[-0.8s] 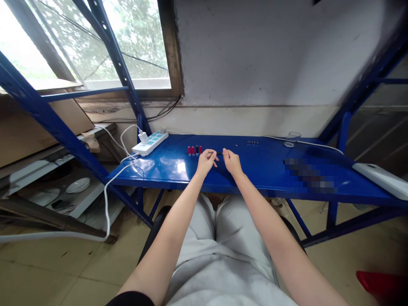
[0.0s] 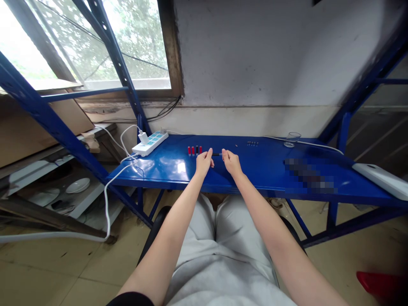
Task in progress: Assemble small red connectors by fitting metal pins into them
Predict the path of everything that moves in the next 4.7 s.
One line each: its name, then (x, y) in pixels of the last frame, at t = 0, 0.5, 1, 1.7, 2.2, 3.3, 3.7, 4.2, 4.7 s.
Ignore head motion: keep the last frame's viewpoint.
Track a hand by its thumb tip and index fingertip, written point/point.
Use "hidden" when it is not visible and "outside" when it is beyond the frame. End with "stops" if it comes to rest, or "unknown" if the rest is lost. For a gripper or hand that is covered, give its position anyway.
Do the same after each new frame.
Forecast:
black connector sleeve: (215, 154) (214, 153) (213, 153) (214, 155) (216, 155) (232, 146) stops
clear connector insert: (221, 154) (222, 153) (221, 148) (216, 151) (218, 151) (235, 144) stops
left hand: (212, 149)/(211, 160) (212, 149)/(211, 156) (216, 150)/(214, 157) (214, 151)/(215, 155) (215, 152)/(216, 156) (212, 153)/(215, 157) (212, 153)/(215, 157) (197, 152)/(201, 154) (192, 152)/(196, 154)
right hand: (224, 150)/(225, 161) (228, 149)/(231, 160) (229, 148)/(226, 156) (216, 156)/(217, 160) (214, 158)/(216, 159) (232, 148)/(233, 148) (235, 150)/(234, 150) (236, 153)/(240, 153) (205, 158)/(205, 154)

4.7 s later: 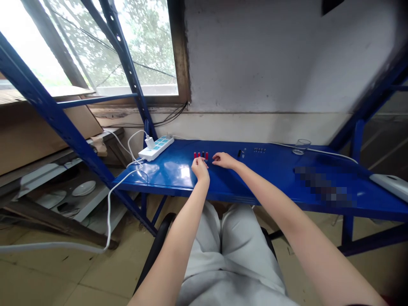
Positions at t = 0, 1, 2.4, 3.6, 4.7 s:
red connector sleeve: (207, 156) (207, 157) (226, 160) (219, 158) (221, 163)
clear connector insert: hidden hidden (231, 159) (230, 156) (221, 158)
left hand: (200, 158)/(204, 160) (200, 159)/(204, 161) (223, 159)/(225, 159) (217, 155)/(219, 161) (222, 157)/(223, 162)
right hand: (213, 164)/(212, 160) (205, 161)/(207, 160) (233, 158)/(229, 156) (238, 155)/(233, 163) (223, 163)/(223, 165)

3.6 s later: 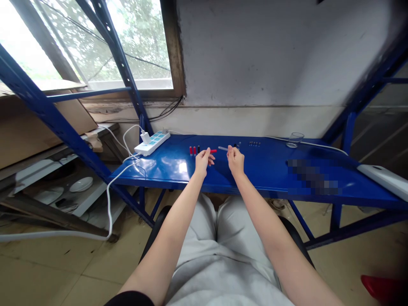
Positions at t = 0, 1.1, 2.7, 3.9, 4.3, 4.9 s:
red connector sleeve: (213, 151) (215, 156) (238, 150) (235, 149) stops
clear connector insert: (223, 149) (214, 151) (241, 148) stops
right hand: (231, 147)/(227, 156) (217, 155)/(217, 157) (237, 153)/(238, 154) (239, 154)/(239, 154) (237, 153)/(240, 154) (240, 157)/(243, 154)

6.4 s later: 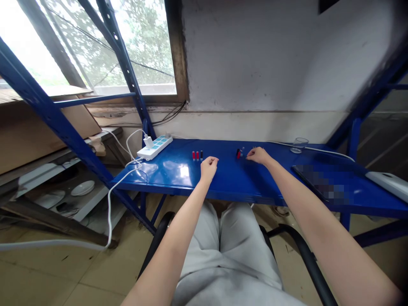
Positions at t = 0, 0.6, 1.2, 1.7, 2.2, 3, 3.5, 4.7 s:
black connector sleeve: (201, 155) (201, 155) (201, 155) (201, 155) hidden hidden (221, 160) (221, 160)
left hand: (216, 160)/(219, 161) (217, 160)/(220, 161) (216, 161)/(219, 161) (216, 162)/(219, 161) (210, 158)/(200, 146) (212, 156)/(213, 154) (219, 154)/(220, 158) (219, 155)/(218, 162)
right hand: (248, 159)/(248, 158) (242, 159)/(244, 159) (240, 158)/(243, 159) (243, 161)/(245, 159) (234, 158)/(237, 163) (227, 156)/(229, 162) (226, 156)/(227, 166) (226, 157)/(226, 164)

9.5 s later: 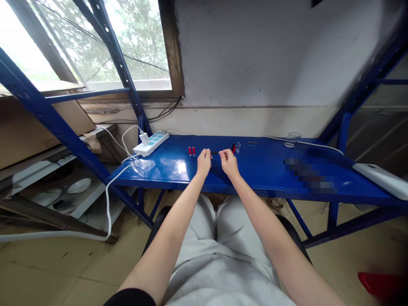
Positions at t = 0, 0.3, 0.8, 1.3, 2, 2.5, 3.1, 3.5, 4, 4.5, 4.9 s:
black connector sleeve: (214, 153) (213, 153) (214, 153) (210, 152) (214, 155) (215, 156) (226, 156) (236, 153) stops
clear connector insert: (219, 153) (218, 153) (219, 153) (219, 150) (215, 151) (219, 153) (230, 152) (240, 151) (239, 149) (239, 149) (241, 152)
right hand: (221, 152)/(221, 155) (220, 152)/(220, 155) (221, 152)/(221, 153) (225, 150)/(224, 151) (214, 158)/(213, 157) (214, 159)/(215, 160) (223, 156)/(226, 158) (236, 156)/(237, 157) (233, 154)/(235, 155) (233, 153)/(234, 154) (240, 157)/(239, 157)

